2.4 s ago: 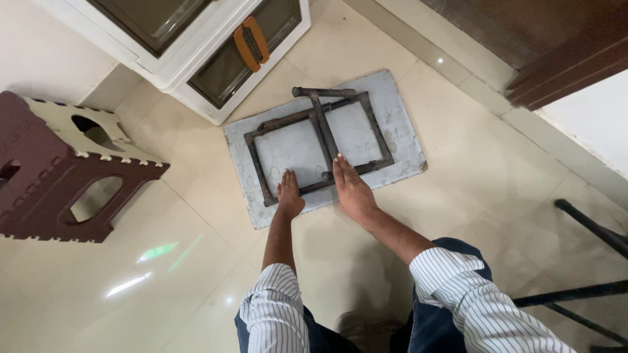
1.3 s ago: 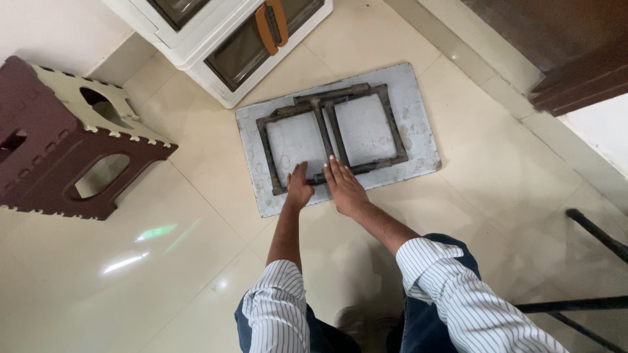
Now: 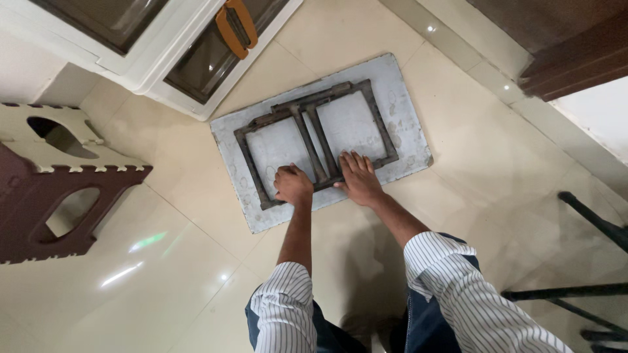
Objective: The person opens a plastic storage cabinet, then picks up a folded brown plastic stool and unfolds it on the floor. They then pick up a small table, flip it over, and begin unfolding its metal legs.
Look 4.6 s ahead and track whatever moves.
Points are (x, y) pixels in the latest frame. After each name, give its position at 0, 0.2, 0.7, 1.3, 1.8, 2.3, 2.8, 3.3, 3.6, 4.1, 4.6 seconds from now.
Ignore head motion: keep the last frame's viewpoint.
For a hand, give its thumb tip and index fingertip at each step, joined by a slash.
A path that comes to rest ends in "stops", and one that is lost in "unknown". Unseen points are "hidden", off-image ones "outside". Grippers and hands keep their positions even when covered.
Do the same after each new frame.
small folding table with metal legs: (320, 142) (320, 143) (319, 148) (320, 156) (323, 162) (323, 178) (345, 197) (350, 201) (349, 202) (348, 188) (351, 188)
left hand: (293, 165)/(290, 170) (291, 166)/(295, 173) (294, 168)/(295, 177) (302, 197)/(299, 200) (308, 225)/(295, 202) (305, 232)/(287, 213) (301, 223)/(295, 212) (306, 207)/(297, 197) (302, 205)/(293, 193) (298, 195)/(288, 182) (283, 206)/(268, 203)
right hand: (335, 186)/(342, 157) (336, 186)/(342, 158) (332, 190)/(338, 162) (353, 192)/(352, 172) (358, 193)/(357, 182) (357, 199)/(356, 187) (377, 205)/(377, 187) (383, 199)/(391, 173) (402, 225)/(421, 182) (405, 209)/(423, 193) (401, 195)/(422, 181)

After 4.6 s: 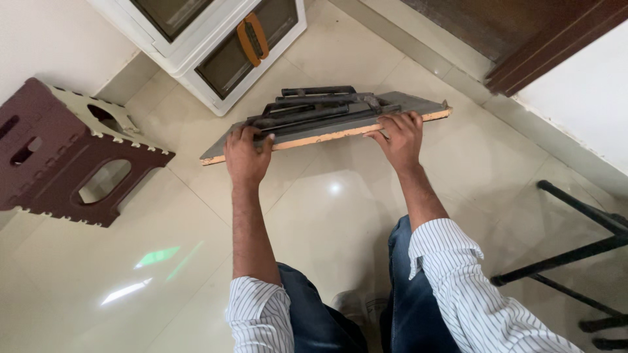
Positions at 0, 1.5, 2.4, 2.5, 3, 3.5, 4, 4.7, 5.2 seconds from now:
small folding table with metal legs: (324, 125) (373, 147) (461, 143) (475, 143) (536, 147) (539, 147) (541, 144) (522, 134) (530, 136)
left hand: (271, 136)/(259, 133) (313, 125)/(309, 122) (401, 108)/(399, 102) (416, 106)/(415, 101) (476, 99)/(479, 94) (492, 94)/(496, 88) (489, 109)/(508, 73) (444, 155)/(426, 155) (464, 191)/(474, 153)
right hand: (364, 134)/(379, 122) (420, 125)/(439, 119) (517, 135)/(542, 132) (535, 136)/(560, 134) (601, 148)/(626, 150) (609, 148)/outside (608, 138)/outside (619, 132)/outside (627, 126)/outside

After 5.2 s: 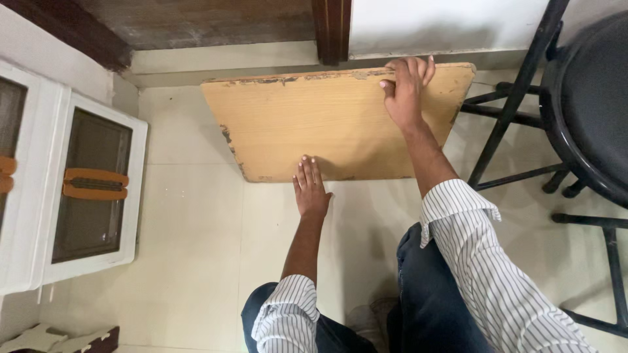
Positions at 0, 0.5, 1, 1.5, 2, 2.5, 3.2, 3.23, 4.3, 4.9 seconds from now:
small folding table with metal legs: (334, 126) (332, 118) (334, 122) (330, 120) (328, 125) (323, 126) (320, 123) (320, 123) (325, 130) (326, 135)
left hand: (331, 194)/(312, 160) (326, 192)/(311, 156) (327, 193)/(308, 160) (338, 193)/(313, 160) (336, 194)/(313, 159) (336, 195)/(313, 160) (313, 192)/(305, 163) (313, 191)/(304, 162) (292, 186)/(284, 159) (291, 171)/(288, 154)
right hand: (383, 80)/(388, 66) (377, 78)/(384, 54) (385, 84)/(392, 62) (380, 79)/(387, 56) (369, 89)/(377, 64) (361, 111)/(370, 88) (387, 197)/(364, 178) (385, 198)/(363, 177) (369, 185)/(363, 159) (378, 180)/(369, 153)

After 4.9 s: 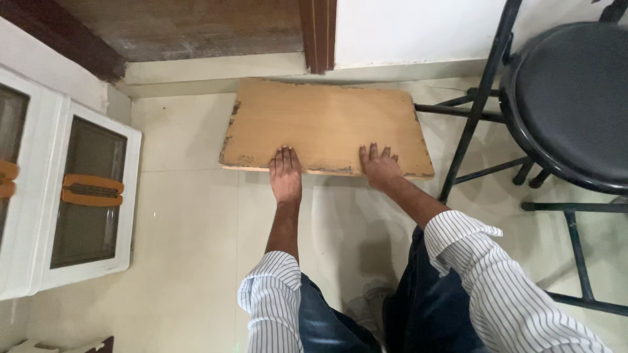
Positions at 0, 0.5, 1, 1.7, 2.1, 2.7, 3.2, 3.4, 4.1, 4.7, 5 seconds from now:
small folding table with metal legs: (325, 128) (322, 124) (321, 129) (317, 140) (312, 144) (313, 133) (304, 126) (307, 123) (300, 137) (299, 145) (291, 155)
left hand: (292, 162)/(289, 147) (289, 148)/(290, 138) (282, 140)/(282, 131) (268, 139)/(265, 128) (268, 138)/(263, 126) (307, 158)/(289, 135) (294, 145)/(281, 132) (293, 144)/(279, 132) (293, 144)/(278, 134) (284, 140)/(272, 132) (263, 143)/(261, 131)
right hand: (374, 171)/(365, 146) (378, 149)/(371, 136) (369, 132)/(369, 121) (361, 127)/(362, 114) (360, 127)/(358, 115) (352, 114)/(361, 97) (328, 158)/(330, 153) (328, 185)/(325, 165) (332, 188)/(325, 177) (326, 195)/(324, 190) (323, 198)/(320, 193)

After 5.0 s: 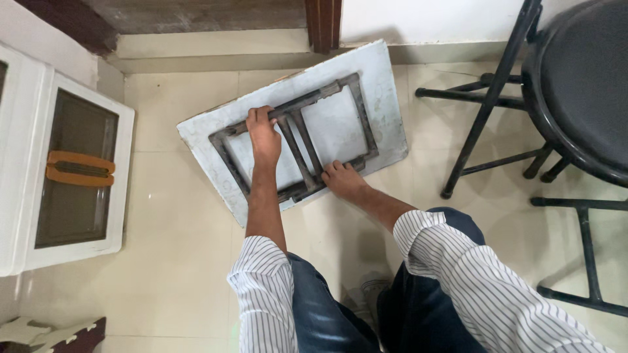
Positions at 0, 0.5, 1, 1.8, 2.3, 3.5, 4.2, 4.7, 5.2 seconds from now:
small folding table with metal legs: (300, 135) (299, 141) (298, 150) (297, 155) (305, 153) (293, 159) (288, 159) (288, 163) (288, 157)
left hand: (272, 121)/(271, 108) (264, 126)/(260, 101) (268, 129)/(257, 105) (273, 151)/(255, 141) (269, 195)/(272, 192) (279, 195)/(275, 194) (277, 189)/(275, 186) (285, 188)/(284, 183) (273, 183)/(279, 179)
right hand: (331, 183)/(328, 177) (331, 184)/(326, 178) (331, 182)/(326, 176) (321, 185)/(320, 173) (326, 166)/(330, 165) (330, 202)/(320, 178) (323, 202)/(320, 173) (312, 190)/(325, 174) (313, 186)/(319, 172)

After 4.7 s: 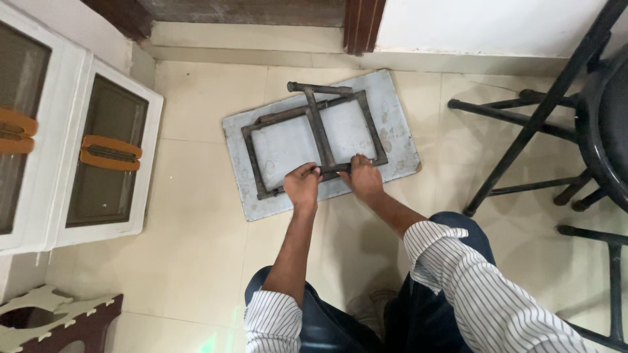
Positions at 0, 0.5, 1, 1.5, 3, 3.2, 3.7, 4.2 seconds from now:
left hand: (317, 168)/(315, 163) (304, 163)/(310, 159) (317, 183)/(312, 174) (314, 180)/(312, 175) (310, 180)/(312, 181) (311, 179)/(313, 181) (309, 180)/(310, 180) (321, 181)/(319, 174)
right hand: (341, 173)/(355, 158) (343, 169)/(350, 155) (325, 172)/(317, 154) (316, 178)/(313, 170) (376, 161)/(372, 150) (386, 159)/(381, 145) (388, 154)/(385, 141) (363, 165)/(355, 164)

